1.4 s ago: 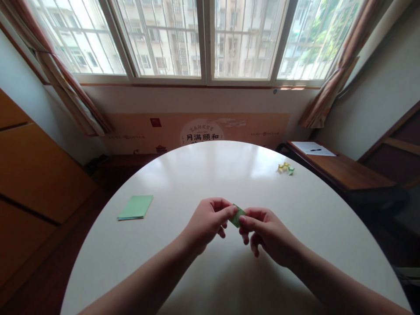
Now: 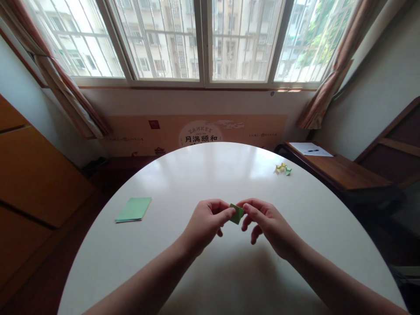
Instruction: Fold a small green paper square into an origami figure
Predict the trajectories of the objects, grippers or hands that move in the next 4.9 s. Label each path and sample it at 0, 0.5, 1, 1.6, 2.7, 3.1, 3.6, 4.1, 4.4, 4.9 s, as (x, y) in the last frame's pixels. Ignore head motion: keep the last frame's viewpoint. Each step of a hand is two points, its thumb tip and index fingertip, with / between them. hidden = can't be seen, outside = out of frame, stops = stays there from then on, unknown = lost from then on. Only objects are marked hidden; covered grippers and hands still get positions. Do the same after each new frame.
small folded green paper: (236, 214) (246, 210) (247, 212) (244, 214) (247, 212) (247, 212) (247, 215) (244, 216) (244, 214) (246, 212)
left hand: (237, 210)/(235, 216) (234, 207)/(237, 203) (238, 220)/(245, 218) (241, 218)/(238, 214) (242, 217)/(242, 217) (244, 219)/(242, 217) (241, 222)/(242, 225) (243, 216)/(236, 213) (244, 215)/(235, 212) (245, 216)/(240, 210)
right hand: (241, 207)/(235, 212) (246, 206)/(249, 213) (245, 209)/(243, 212) (242, 215)/(244, 221) (246, 212)/(247, 219) (244, 214)/(246, 220) stops

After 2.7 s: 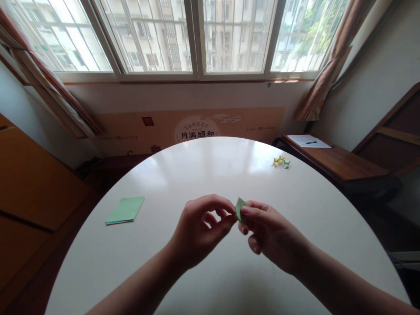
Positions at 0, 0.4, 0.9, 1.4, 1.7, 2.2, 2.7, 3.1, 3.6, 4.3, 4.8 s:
small folded green paper: (241, 210) (241, 210) (242, 213) (238, 214) (238, 213) (240, 210) (238, 210) (236, 212) (236, 205) (230, 210) (230, 215)
left hand: (236, 217)/(236, 217) (238, 218)/(236, 216) (235, 222)/(236, 225) (237, 215)/(229, 212) (238, 213)/(229, 211) (239, 215)/(234, 208) (238, 209)/(239, 214) (236, 209)/(234, 207) (232, 212)/(233, 214) (230, 206)/(227, 216) (232, 214)/(228, 222)
right hand: (239, 211)/(241, 217) (238, 212)/(241, 219) (237, 215)/(239, 223) (237, 214)/(237, 223) (236, 214)/(236, 222) (237, 212)/(238, 220) (237, 211)/(239, 223) (237, 208)/(238, 216) (239, 208)/(233, 211) (238, 213)/(233, 199) (233, 221)/(230, 224)

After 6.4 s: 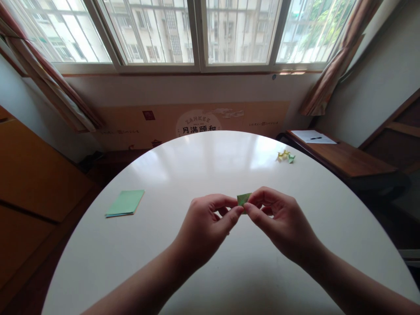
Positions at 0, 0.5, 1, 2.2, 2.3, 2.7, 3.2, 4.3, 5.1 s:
left hand: (243, 210)/(247, 212) (241, 207)/(243, 213) (242, 202)/(241, 212) (247, 212)/(245, 202) (246, 211)/(243, 198) (245, 211)/(240, 205) (240, 211)/(246, 205) (246, 216)/(247, 209) (248, 212)/(245, 220)
right hand: (244, 206)/(246, 212) (243, 205)/(246, 189) (241, 208)/(249, 216) (245, 203)/(251, 215) (244, 203)/(249, 215) (246, 204)/(250, 218) (244, 203)/(246, 215) stops

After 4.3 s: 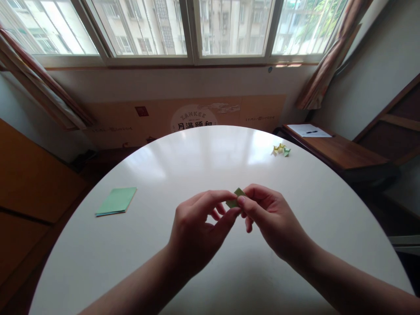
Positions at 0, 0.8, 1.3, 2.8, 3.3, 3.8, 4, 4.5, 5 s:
small folded green paper: (235, 199) (235, 199) (236, 199) (232, 197) (233, 201) (236, 205) (233, 205) (236, 204) (235, 207)
left hand: (237, 209)/(237, 203) (240, 206)/(236, 214) (243, 207)/(242, 221) (232, 200)/(229, 209) (235, 203)/(227, 212) (237, 204)/(234, 210) (233, 201)/(229, 210) (234, 200)/(234, 209) (229, 206)/(229, 214)

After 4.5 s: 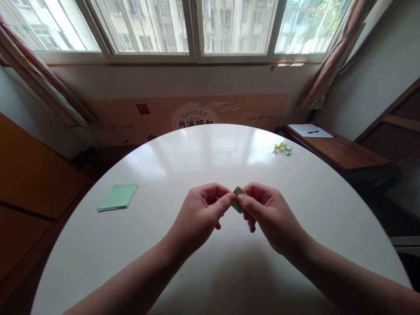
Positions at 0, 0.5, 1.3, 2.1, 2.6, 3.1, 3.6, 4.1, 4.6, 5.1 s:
left hand: (236, 196)/(235, 205) (230, 201)/(230, 210) (228, 201)/(227, 209) (231, 195)/(228, 204) (228, 198)/(230, 205) (229, 202)/(231, 209) (230, 206)/(231, 213) (230, 208)/(232, 215) (230, 207)/(231, 214) (228, 203)/(229, 210)
right hand: (235, 196)/(240, 209) (232, 200)/(240, 213) (232, 200)/(240, 214) (232, 198)/(240, 211) (232, 203)/(236, 209) (236, 208)/(239, 213) (236, 213)/(239, 216) (239, 216)/(243, 213) stops

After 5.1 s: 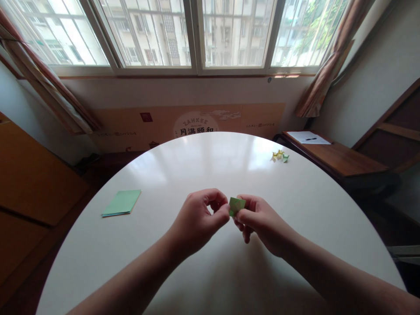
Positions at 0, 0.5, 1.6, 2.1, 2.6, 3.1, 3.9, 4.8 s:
small folded green paper: (236, 207) (231, 200) (223, 195) (230, 210) (232, 211) (233, 217) (234, 217) (229, 213)
left hand: (227, 209)/(228, 216) (223, 201)/(222, 208) (226, 192)/(218, 205) (241, 213)/(236, 226) (232, 204)/(231, 215) (234, 209)/(232, 220) (238, 213)/(235, 223) (227, 203)/(229, 213)
right hand: (239, 222)/(237, 219) (241, 217)/(238, 214) (224, 213)/(225, 211) (232, 201)/(231, 207) (232, 203)/(233, 212) (230, 204)/(236, 211) (232, 205)/(237, 215) (230, 213)/(235, 219)

